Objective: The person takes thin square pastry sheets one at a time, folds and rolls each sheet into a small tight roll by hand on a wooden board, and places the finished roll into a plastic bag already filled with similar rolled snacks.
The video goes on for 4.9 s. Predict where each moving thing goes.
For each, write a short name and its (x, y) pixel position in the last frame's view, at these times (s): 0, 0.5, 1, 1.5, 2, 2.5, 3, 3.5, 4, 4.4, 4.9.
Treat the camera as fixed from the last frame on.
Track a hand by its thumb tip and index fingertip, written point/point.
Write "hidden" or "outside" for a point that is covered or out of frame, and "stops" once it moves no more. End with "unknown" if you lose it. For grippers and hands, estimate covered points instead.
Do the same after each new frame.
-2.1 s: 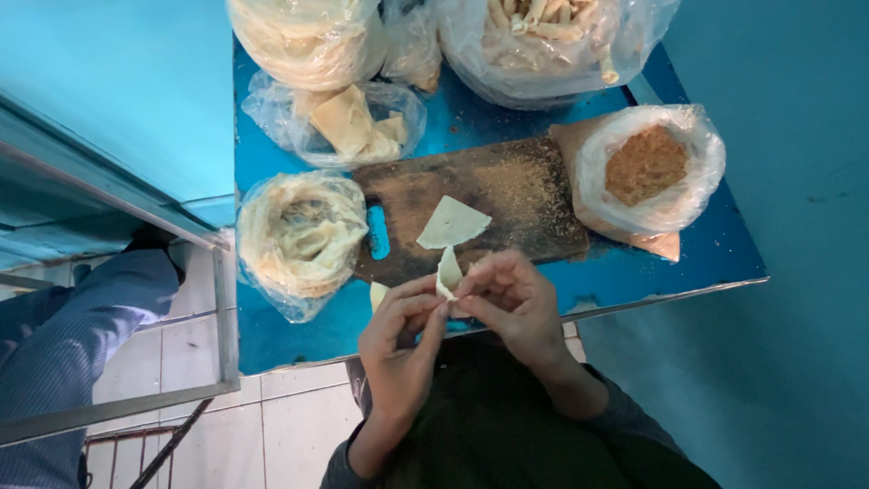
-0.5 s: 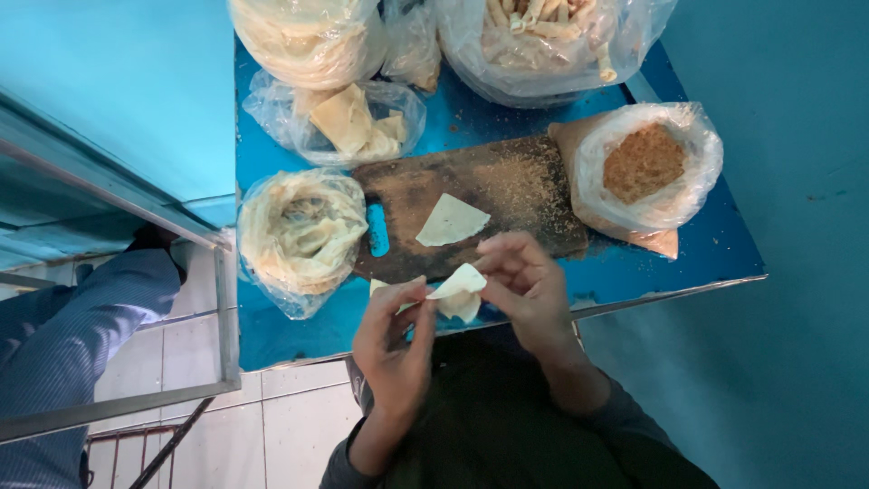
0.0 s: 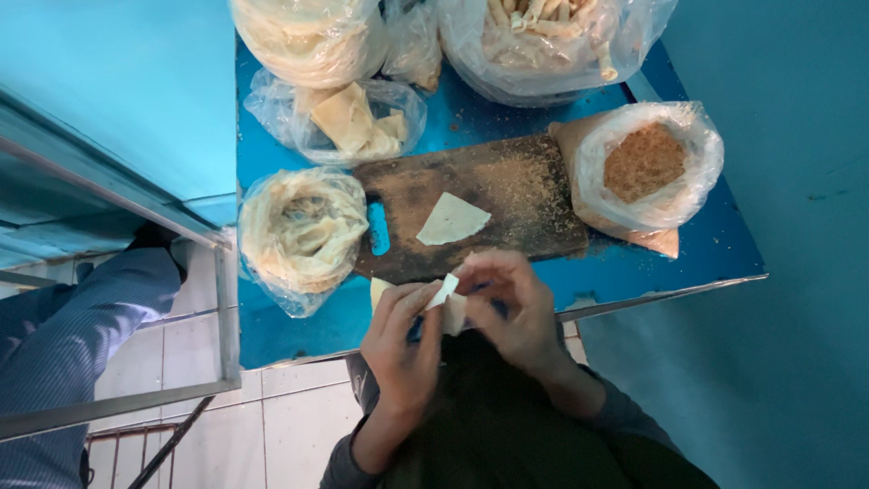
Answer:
thin pastry sheet (becomes a small roll): (452, 302) (481, 284) (468, 189) (439, 237) (449, 236) (459, 234) stops
crumpled thin pastry sheet: (443, 292) (414, 296) (397, 300) (355, 307) stops
left hand: (438, 300)/(433, 283) (402, 300)/(402, 297) (385, 298)/(367, 275) (397, 276)/(386, 243) (478, 276)/(452, 242) (476, 276)/(446, 241) stops
right hand: (464, 307)/(474, 262) (499, 269)/(508, 240) (482, 213)/(487, 188) (447, 263)/(437, 232) (389, 206)/(337, 203) (332, 219)/(330, 218) (351, 209)/(359, 216) (475, 216)/(436, 214) (447, 184)/(411, 164) (309, 236)/(300, 232) (347, 215)/(353, 217)

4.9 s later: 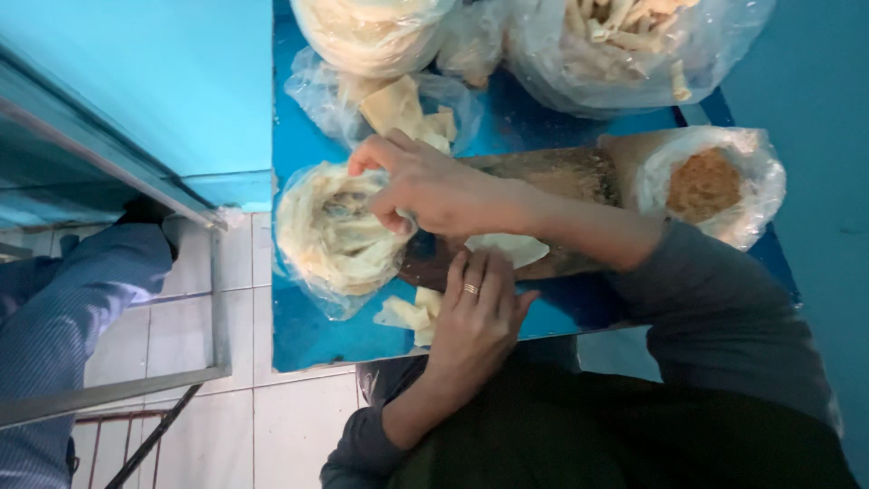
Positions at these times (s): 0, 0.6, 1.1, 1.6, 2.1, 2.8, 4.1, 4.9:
left hand: (530, 296)/(499, 256) (529, 298)/(503, 265) (488, 294)/(497, 262) (485, 289)/(497, 257) (485, 296)/(496, 266) (481, 272)/(473, 258) (481, 264)/(476, 261) (499, 260)/(493, 251)
right hand: (401, 219)/(410, 223) (539, 231)/(499, 208) (754, 220)/(734, 165) (751, 186)/(735, 135) (765, 159)/(825, 121) (748, 165)/(817, 100) (504, 264)/(495, 236) (554, 244)/(566, 201)

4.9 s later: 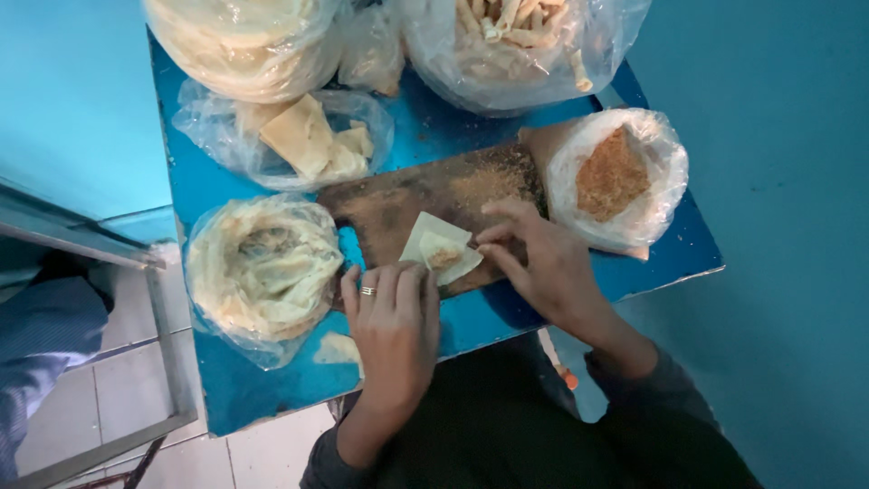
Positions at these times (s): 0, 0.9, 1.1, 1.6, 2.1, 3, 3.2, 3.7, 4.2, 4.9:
thin pastry sheet (becomes a small roll): (445, 255) (439, 255) (436, 256) (434, 254) (433, 252) (437, 248) (434, 249) (433, 249) (434, 243) (433, 227)
left hand: (430, 280)/(422, 273) (431, 280)/(429, 262) (425, 303)/(425, 269) (432, 280)/(425, 266) (428, 261)/(421, 247) (423, 264)/(420, 258) (419, 258)/(420, 253) (421, 246)/(420, 231) (431, 257)/(418, 249) (423, 244)/(420, 224)
right hand: (485, 252)/(489, 209) (464, 265)/(466, 225) (465, 275)/(454, 252) (460, 268)/(457, 245) (459, 262)/(455, 254) (450, 252)/(456, 238) (446, 257)/(454, 241) (449, 255)/(450, 243) (452, 245)/(454, 239) (445, 236)/(445, 223)

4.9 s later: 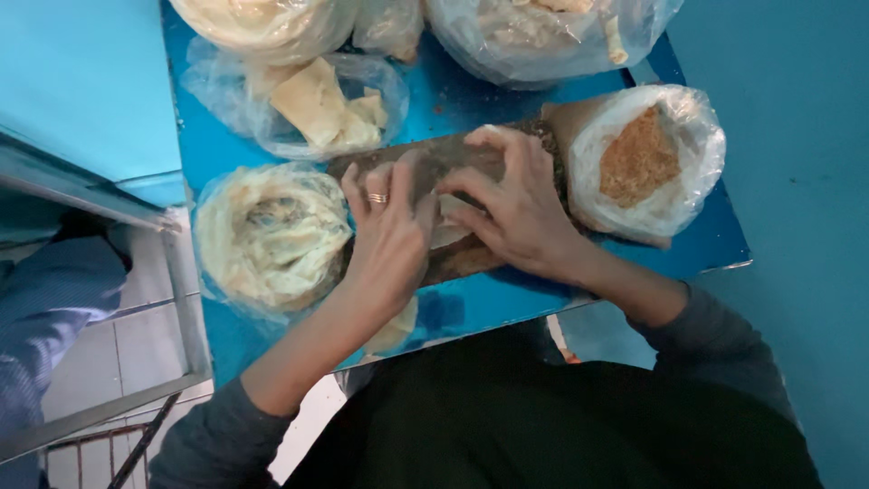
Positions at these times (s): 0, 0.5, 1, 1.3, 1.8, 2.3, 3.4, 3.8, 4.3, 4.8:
thin pastry sheet (becomes a small roll): (444, 204) (427, 196) (448, 178) (464, 188) outside hidden hidden hidden hidden hidden
thin wedge-shaped pastry sheet (becomes a small roll): (447, 231) (447, 231) (447, 231) (447, 231) (447, 231) (447, 231) (447, 231) (437, 212) (449, 212) (447, 209)
left hand: (433, 220)/(431, 200) (408, 191)/(393, 162) (413, 185)/(404, 163) (421, 211)/(417, 172) (393, 230)/(377, 210) (416, 236)/(402, 218) (411, 252)/(409, 229) (418, 242)/(414, 224) (429, 236)/(427, 210) (431, 229)/(425, 217)
right hand: (455, 214)/(456, 200) (433, 192)/(446, 170) (457, 191)/(459, 173) (478, 202)/(465, 192) outside (616, 193)/(615, 162) (438, 261)/(430, 221) (455, 216)/(457, 193) (473, 221)/(480, 187) (479, 232)/(478, 187)

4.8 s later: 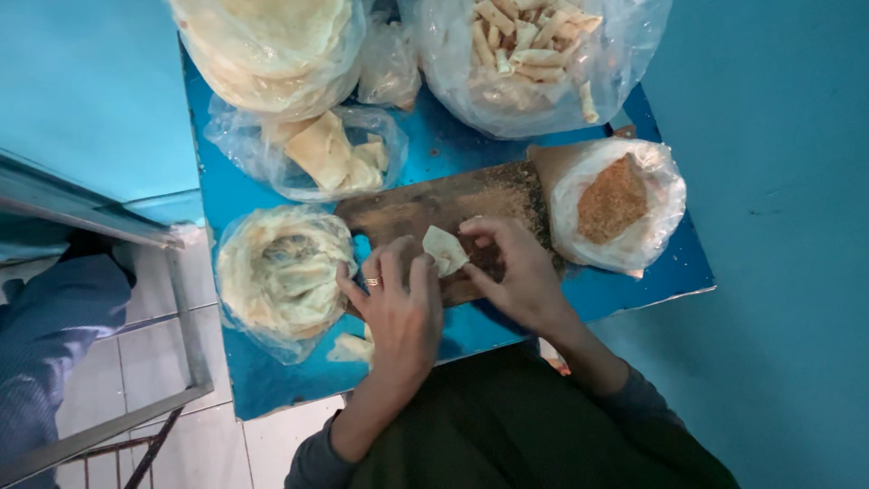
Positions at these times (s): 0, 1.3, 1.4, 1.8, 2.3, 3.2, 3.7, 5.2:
left hand: (429, 268)/(424, 259) (428, 274)/(424, 259) (427, 272)/(421, 262) (427, 279)/(423, 253) (425, 280)/(421, 258) (421, 270)/(417, 252) (425, 260)/(421, 238) (297, 324)/(254, 297)
right hand: (472, 269)/(471, 230) (467, 286)/(457, 259) (457, 280)/(456, 257) (457, 276)/(458, 262) (459, 279)/(455, 257) (452, 266)/(452, 249) (446, 262)/(451, 241) (441, 243)/(445, 223)

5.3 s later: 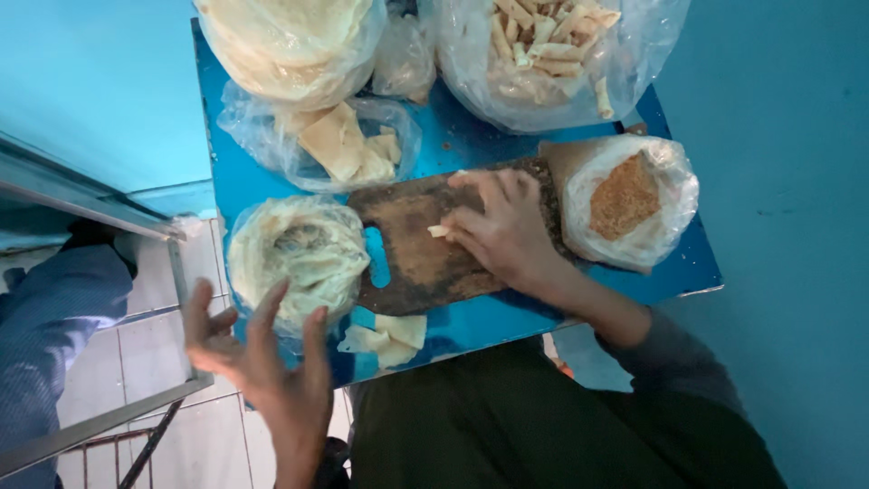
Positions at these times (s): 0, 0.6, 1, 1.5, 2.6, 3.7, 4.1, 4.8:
thin wedge-shaped pastry sheet (becomes a small roll): (441, 231) (450, 282) (457, 265) (461, 278) (466, 296) (462, 289) (462, 287) (446, 292)
left hand: (321, 311)/(284, 283) (434, 297)/(429, 277) (460, 288)/(451, 259) (459, 291)/(457, 273) (457, 309)/(456, 293) (446, 296)/(452, 287) (446, 299)/(437, 269) (444, 308)/(422, 279)
right hand: (447, 235)/(450, 223) (463, 306)/(448, 275) (463, 280)/(463, 259) (483, 273)/(481, 235) (482, 282)/(467, 248) (484, 287)/(494, 243) (471, 297)/(477, 252) (476, 274)/(460, 238)

